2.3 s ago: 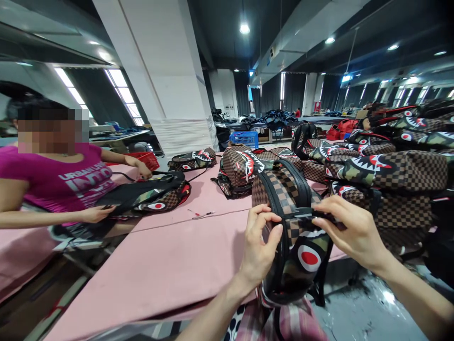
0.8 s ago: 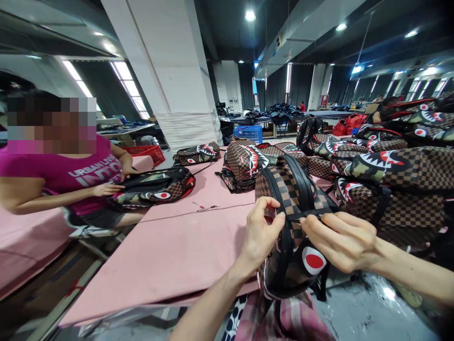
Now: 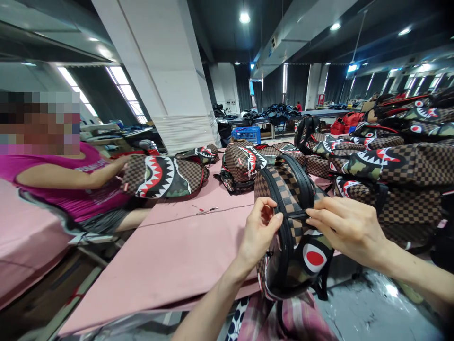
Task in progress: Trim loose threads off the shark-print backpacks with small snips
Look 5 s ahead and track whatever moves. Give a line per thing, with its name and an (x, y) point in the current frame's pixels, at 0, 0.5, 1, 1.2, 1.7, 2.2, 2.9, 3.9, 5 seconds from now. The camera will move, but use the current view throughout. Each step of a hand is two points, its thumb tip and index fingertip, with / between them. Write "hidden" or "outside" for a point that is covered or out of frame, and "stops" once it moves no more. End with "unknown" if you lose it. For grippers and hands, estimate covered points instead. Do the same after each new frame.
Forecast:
checkered shark-print backpack: (294, 229) (294, 230) (294, 230) (293, 231) (300, 228) (301, 229) (302, 230) (283, 232) (298, 233)
small black thread snips: (304, 217) (302, 219) (300, 218) (297, 221) (319, 201) (323, 205) (326, 208) (334, 202) (311, 207)
left hand: (281, 214)/(275, 209) (281, 215)/(276, 208) (281, 216)/(275, 210) (280, 220)/(274, 212) (288, 203)/(276, 201) (286, 201)/(277, 209) (282, 193)/(275, 203) (262, 159)/(248, 176) (309, 210)/(304, 206)
right hand: (312, 217)/(310, 216) (309, 217)/(307, 216) (309, 219)/(308, 222) (309, 225)/(307, 226) (322, 204)/(319, 200) (326, 210)/(325, 205) (330, 212)/(328, 208) (339, 208)/(334, 206) (317, 213)/(314, 207)

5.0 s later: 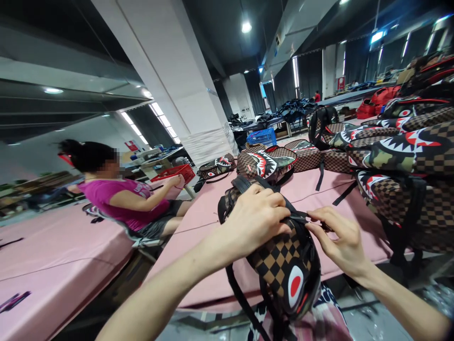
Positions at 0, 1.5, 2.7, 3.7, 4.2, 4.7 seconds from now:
checkered shark-print backpack: (278, 254) (281, 258) (272, 254) outside (227, 303) (224, 319)
small black thread snips: (304, 219) (303, 221) (309, 232) (291, 273) (277, 308) (269, 289)
left hand: (292, 226)/(288, 220) (280, 215)/(277, 218) (224, 178)/(237, 189) outside outside/(184, 314) (179, 255)/(185, 223)
right hand: (310, 226)/(306, 219) (314, 226)/(310, 220) (301, 235)/(294, 223) unknown

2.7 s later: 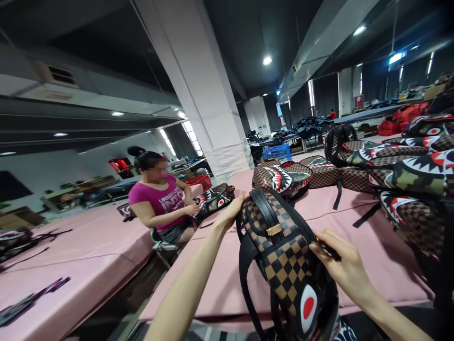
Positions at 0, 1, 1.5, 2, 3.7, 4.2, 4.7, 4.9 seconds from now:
checkered shark-print backpack: (287, 265) (227, 330) (247, 300) (245, 311) hidden (307, 320) stops
small black thread snips: (325, 246) (307, 282) (293, 311) (286, 291) (329, 238) (339, 266) (340, 270) (341, 270)
left hand: (245, 188)/(255, 199) outside outside/(209, 305) (212, 247)/(215, 222) unknown

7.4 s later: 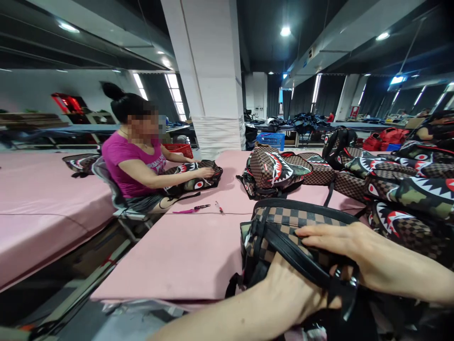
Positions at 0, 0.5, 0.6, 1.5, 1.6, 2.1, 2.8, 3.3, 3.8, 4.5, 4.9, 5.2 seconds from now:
checkered shark-print backpack: (305, 265) (306, 267) (304, 272) (325, 307) (328, 299) (339, 299) (349, 302) (342, 301) (332, 287) (358, 301) (361, 290) (366, 287)
small black thread snips: (342, 269) (340, 258) (340, 265) (384, 292) (393, 297) (373, 252) (355, 216) hidden hidden (369, 190) (362, 183) (437, 270)
left hand: (345, 291)/(338, 264) (348, 298)/(342, 249) (351, 309)/(347, 264) outside/(399, 300) (387, 315)/(375, 274) (307, 262)/(311, 240) (298, 234)/(318, 226) (320, 211)/(307, 214) (320, 193)/(300, 204) (401, 281)/(387, 270) (387, 250)/(347, 256) (386, 237)/(351, 244)
right hand: (338, 256)/(295, 248) (336, 247)/(301, 236) (333, 256)/(299, 241) (382, 313)/(338, 277) (355, 284)/(322, 255) (348, 259)/(335, 251) (340, 221)/(334, 222) (331, 207)/(332, 209) (356, 210)/(351, 209) (355, 210)/(364, 213) (348, 197)/(346, 200) (409, 252)/(409, 273)

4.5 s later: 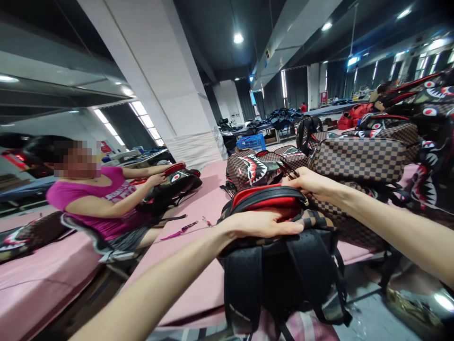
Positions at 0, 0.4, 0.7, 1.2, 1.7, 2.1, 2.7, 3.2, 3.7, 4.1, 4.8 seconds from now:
checkered shark-print backpack: (282, 258) (282, 249) (286, 246) (285, 249) (280, 245) (275, 246) (276, 241) (269, 235) (252, 231) (258, 224) (260, 231)
small black thread snips: (288, 169) (286, 164) (340, 216) (314, 253) (317, 219) (318, 215) (322, 213) (313, 213) (292, 226) (294, 215) (304, 209)
left hand: (306, 232)/(308, 228) (290, 212)/(271, 226) (293, 203)/(277, 216) (320, 192)/(310, 199) (294, 190)/(284, 201) (280, 191)/(265, 205) (263, 218)/(272, 217) (260, 222)/(267, 218) (235, 221)/(243, 215) (240, 212)/(248, 208) (224, 203)/(255, 205)
right hand: (281, 187)/(290, 188) (276, 179)/(278, 181) (319, 209)/(327, 225) (295, 238)/(306, 249) (297, 215)/(298, 221) (299, 212)/(308, 223) (301, 211)/(310, 220) (293, 210)/(301, 219) (276, 224)/(293, 230) (278, 220)/(291, 228) (282, 211)/(284, 205)

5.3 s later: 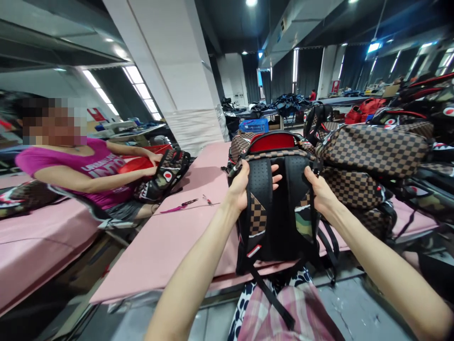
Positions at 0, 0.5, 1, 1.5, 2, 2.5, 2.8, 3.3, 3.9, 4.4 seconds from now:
checkered shark-print backpack: (275, 204) (276, 193) (275, 189) (274, 188) (275, 187) (273, 186) (274, 185) (273, 191) stops
small black thread snips: (316, 172) (303, 170) (302, 171) (302, 173) (303, 175) (307, 185) (307, 186) (309, 191) (312, 193) (320, 205)
left hand: (247, 159)/(274, 164) (251, 169)/(265, 177) (251, 170)/(267, 178) (249, 174)/(266, 181) (249, 175)/(267, 183) (249, 192)/(264, 199) (248, 193)/(265, 200) (249, 194)/(265, 204) (249, 195)/(267, 206) (249, 210)/(263, 220)
right hand: (305, 168)/(299, 174) (293, 164)/(298, 172) (293, 168)/(294, 174) (294, 169)/(294, 173) (295, 169)/(294, 174) (298, 181)/(297, 185) (298, 181)/(297, 184) (301, 187)/(299, 192) (303, 187)/(301, 195) (309, 200)/(315, 209)

